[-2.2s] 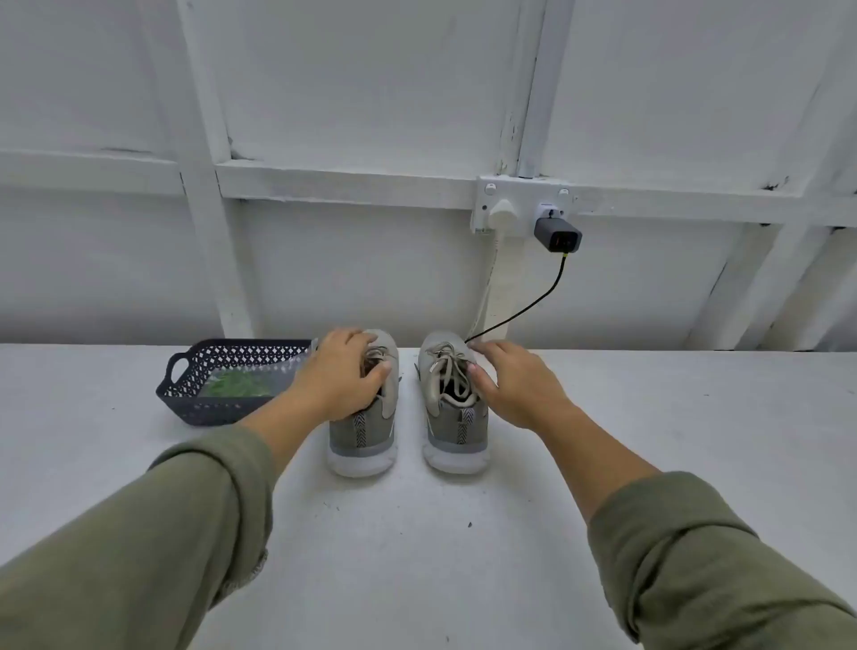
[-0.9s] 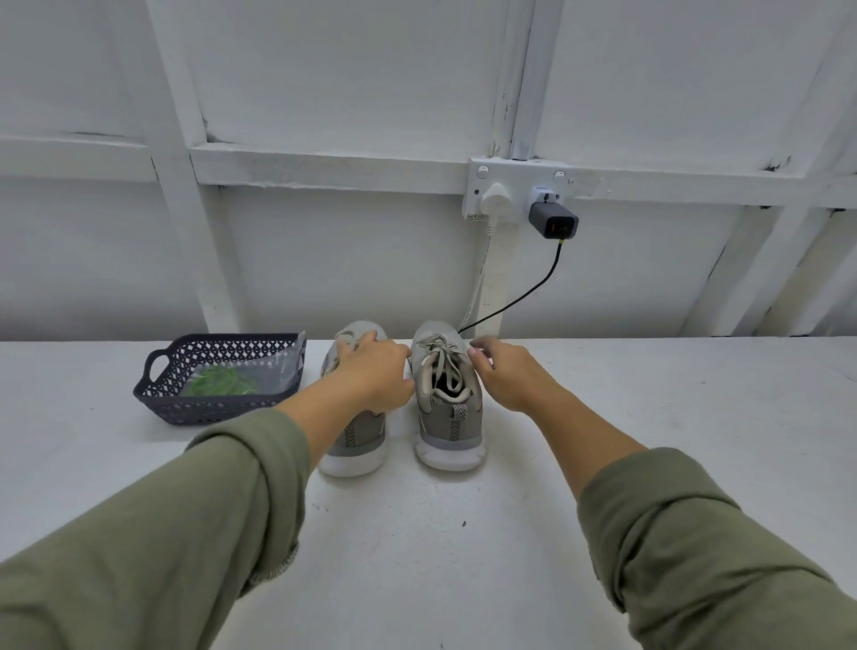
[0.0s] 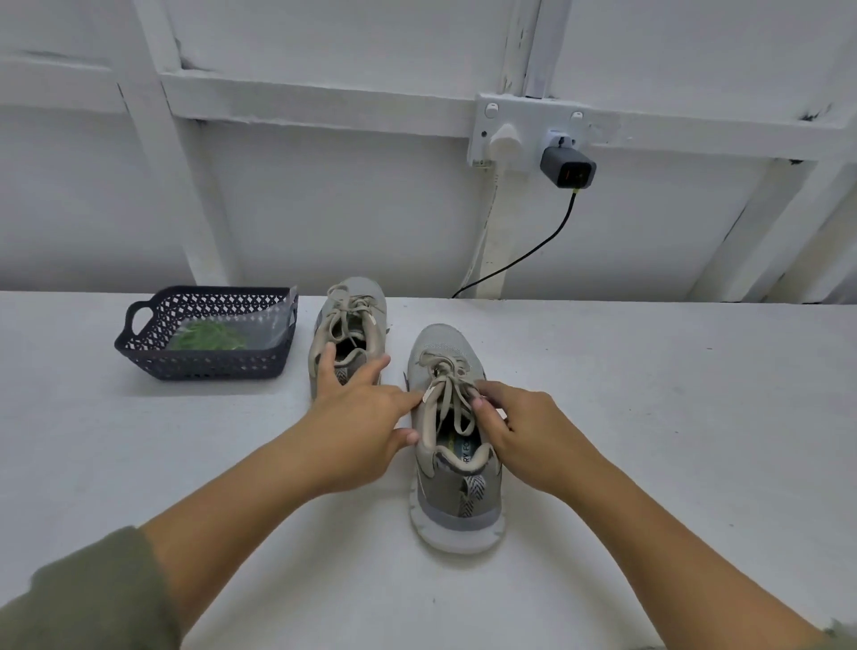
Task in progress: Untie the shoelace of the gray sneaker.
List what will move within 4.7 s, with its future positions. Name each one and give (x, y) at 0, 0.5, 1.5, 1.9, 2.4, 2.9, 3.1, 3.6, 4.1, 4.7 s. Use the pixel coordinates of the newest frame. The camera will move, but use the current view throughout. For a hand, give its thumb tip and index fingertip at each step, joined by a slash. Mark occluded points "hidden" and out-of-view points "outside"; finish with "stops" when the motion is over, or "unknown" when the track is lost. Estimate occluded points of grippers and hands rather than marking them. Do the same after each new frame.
beige shoelace: (449, 383) (449, 383) (462, 397) (452, 392) (454, 391) (448, 387) (448, 389) (455, 389) (463, 391) (446, 374)
left hand: (422, 419)/(431, 381) (421, 398)/(427, 374) (438, 392)/(431, 396) (429, 423)/(419, 436) (443, 392)/(438, 371) (396, 400)/(401, 390) (389, 438)/(398, 428) (441, 395)/(435, 393) (455, 382)/(455, 381) (402, 334)/(396, 331)
right hand: (477, 394)/(467, 403) (465, 409)/(466, 386) (473, 409)/(478, 398) (474, 408)/(476, 398) (467, 394)/(465, 382) (474, 374)/(463, 365) (502, 396)/(494, 392) (495, 374)/(489, 379) (482, 378)/(471, 387) (471, 399)/(476, 393)

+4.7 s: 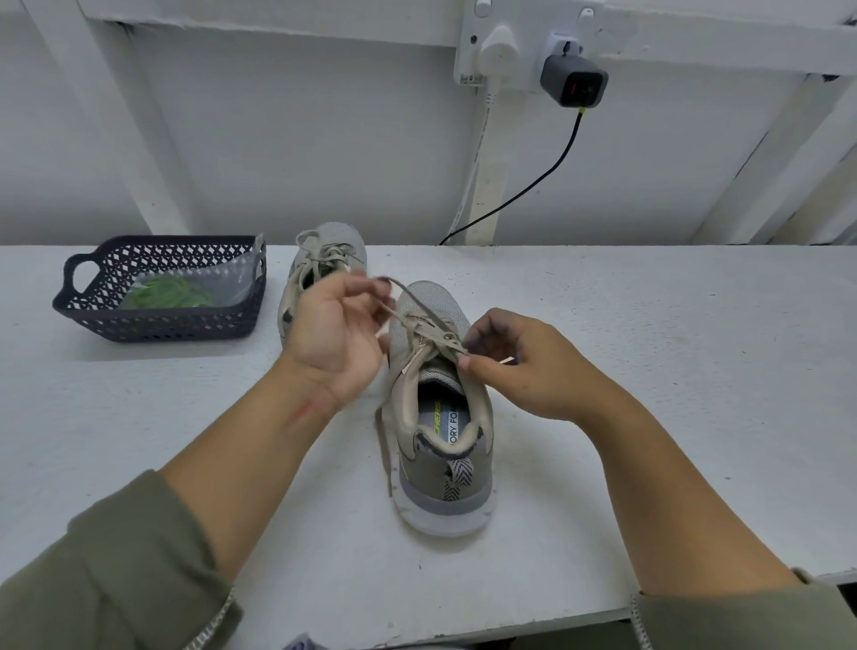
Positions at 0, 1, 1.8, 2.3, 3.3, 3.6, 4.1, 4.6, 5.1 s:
beige shoelace: (430, 331) (440, 334) (440, 340) (439, 339) (443, 342) (449, 342) (448, 338) (443, 334) (438, 331)
left hand: (378, 286)/(370, 284) (424, 337)/(414, 323) (428, 333)/(434, 333) (415, 337)/(416, 347) (414, 338)/(413, 349) (416, 337)/(415, 348) (414, 332)/(413, 348) (423, 317)/(424, 326) (401, 310)/(393, 312)
right hand: (458, 357)/(464, 351) (464, 331)/(442, 323) (452, 339)/(444, 338) (467, 327)/(458, 335) (489, 330)/(474, 307) (516, 341)/(518, 348) (504, 325)/(489, 329) (465, 349)/(472, 356) (468, 366)/(486, 367)

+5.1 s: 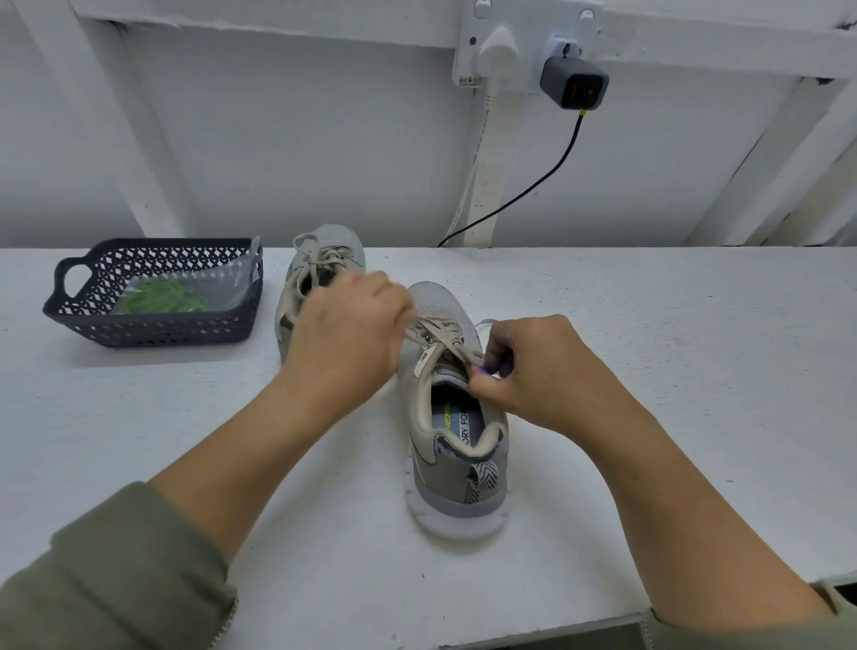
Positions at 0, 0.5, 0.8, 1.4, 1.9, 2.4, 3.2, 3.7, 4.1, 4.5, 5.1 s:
beige shoelace: (439, 335) (438, 336) (449, 345) (430, 335) (441, 336) (444, 336) (449, 339) (458, 342) (458, 341) (455, 340) (453, 336)
left hand: (401, 315)/(393, 316) (387, 312)/(377, 316) (429, 334)/(437, 337) (338, 300)/(357, 290) (417, 333)/(436, 333) (418, 350)/(436, 334) (444, 360)/(428, 346) (438, 362)/(426, 348) (443, 363)/(424, 354) (445, 363)/(425, 359) (445, 365)/(423, 364)
right hand: (470, 371)/(488, 372) (470, 369)/(490, 376) (472, 367)/(489, 375) (472, 366)/(491, 374) (463, 331)/(466, 338) (488, 331)/(491, 336) (492, 328)/(489, 336) (532, 333)/(523, 334) (533, 324)/(526, 324) (510, 332)/(504, 334) (504, 343)/(480, 319)

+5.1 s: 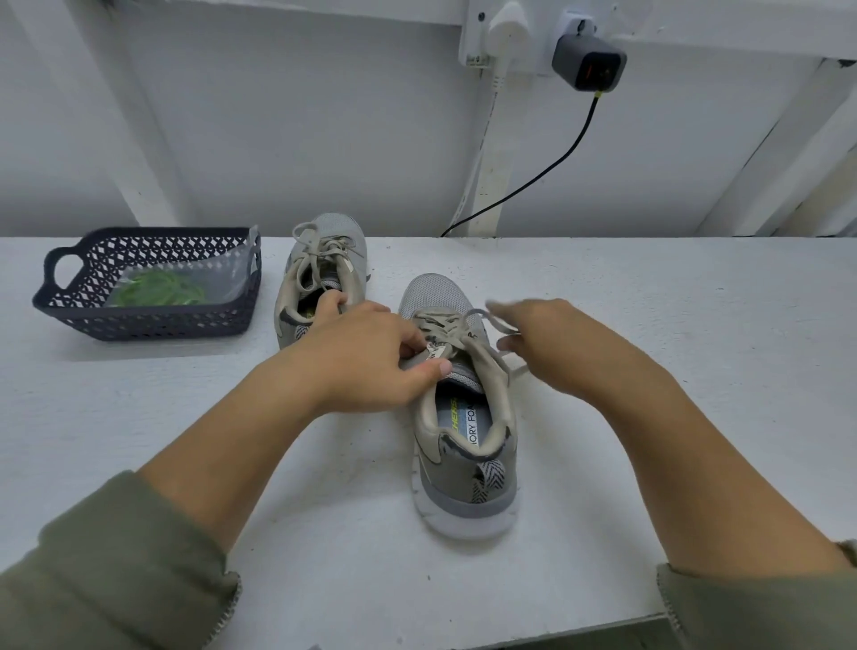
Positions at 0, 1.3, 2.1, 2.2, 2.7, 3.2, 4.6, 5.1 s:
beige shoelace: (458, 330) (452, 332) (438, 325) (438, 324) (462, 334) (457, 329) (436, 325) (448, 326)
left hand: (452, 362)/(428, 359) (424, 311)/(419, 315) (376, 296)/(372, 285) (378, 300)/(390, 259) (456, 323)/(470, 321) (444, 306)/(436, 307) (373, 282)/(384, 279) (428, 314)/(426, 310)
right hand: (511, 337)/(486, 312) (470, 359)/(492, 360) (482, 352)/(499, 356) (480, 351)/(499, 356) (481, 352)/(501, 362) stops

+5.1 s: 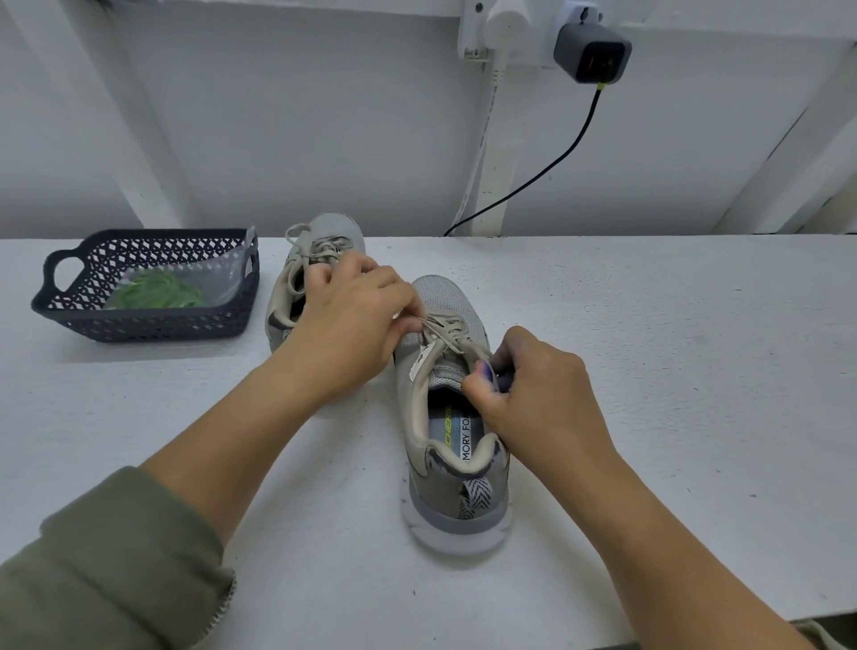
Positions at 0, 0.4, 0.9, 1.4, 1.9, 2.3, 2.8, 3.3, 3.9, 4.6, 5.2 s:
left hand: (421, 319)/(419, 314) (389, 306)/(396, 272) (415, 322)/(416, 331) (436, 366)/(410, 374) (430, 364)/(409, 378) (423, 365)/(396, 380) (421, 365)/(395, 381) (417, 364)/(394, 381) (420, 364)/(425, 350) (420, 361)/(427, 355) (420, 363)/(420, 366)
right hand: (475, 361)/(498, 373) (476, 361)/(498, 372) (493, 332)/(485, 345) (467, 339)/(470, 346) (457, 333)/(452, 335) (463, 327)/(465, 325) (451, 340)/(444, 334) (467, 319)/(466, 319) (501, 310)/(494, 311) (468, 330)/(461, 328) (484, 323)/(484, 316)

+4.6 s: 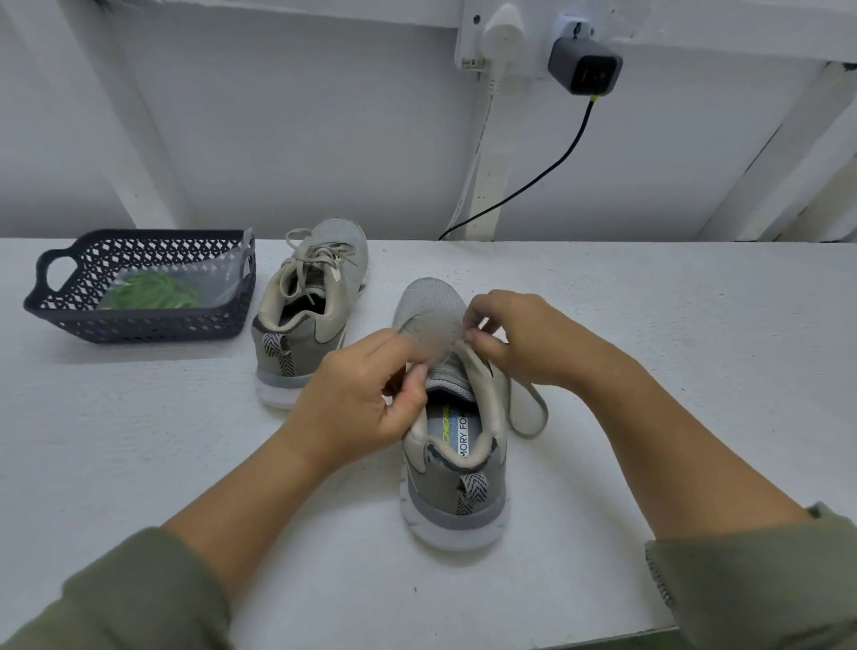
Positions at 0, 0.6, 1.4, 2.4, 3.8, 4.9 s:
left hand: (421, 361)/(427, 355) (420, 363)/(420, 366) (419, 365)/(419, 366) (411, 322)/(408, 338) (454, 309)/(464, 299) (448, 315)/(440, 319)
right hand: (466, 331)/(459, 330) (481, 325)/(480, 318) (454, 333)/(455, 330) (503, 312)/(490, 307) (467, 353)/(488, 359) (467, 339)/(488, 348)

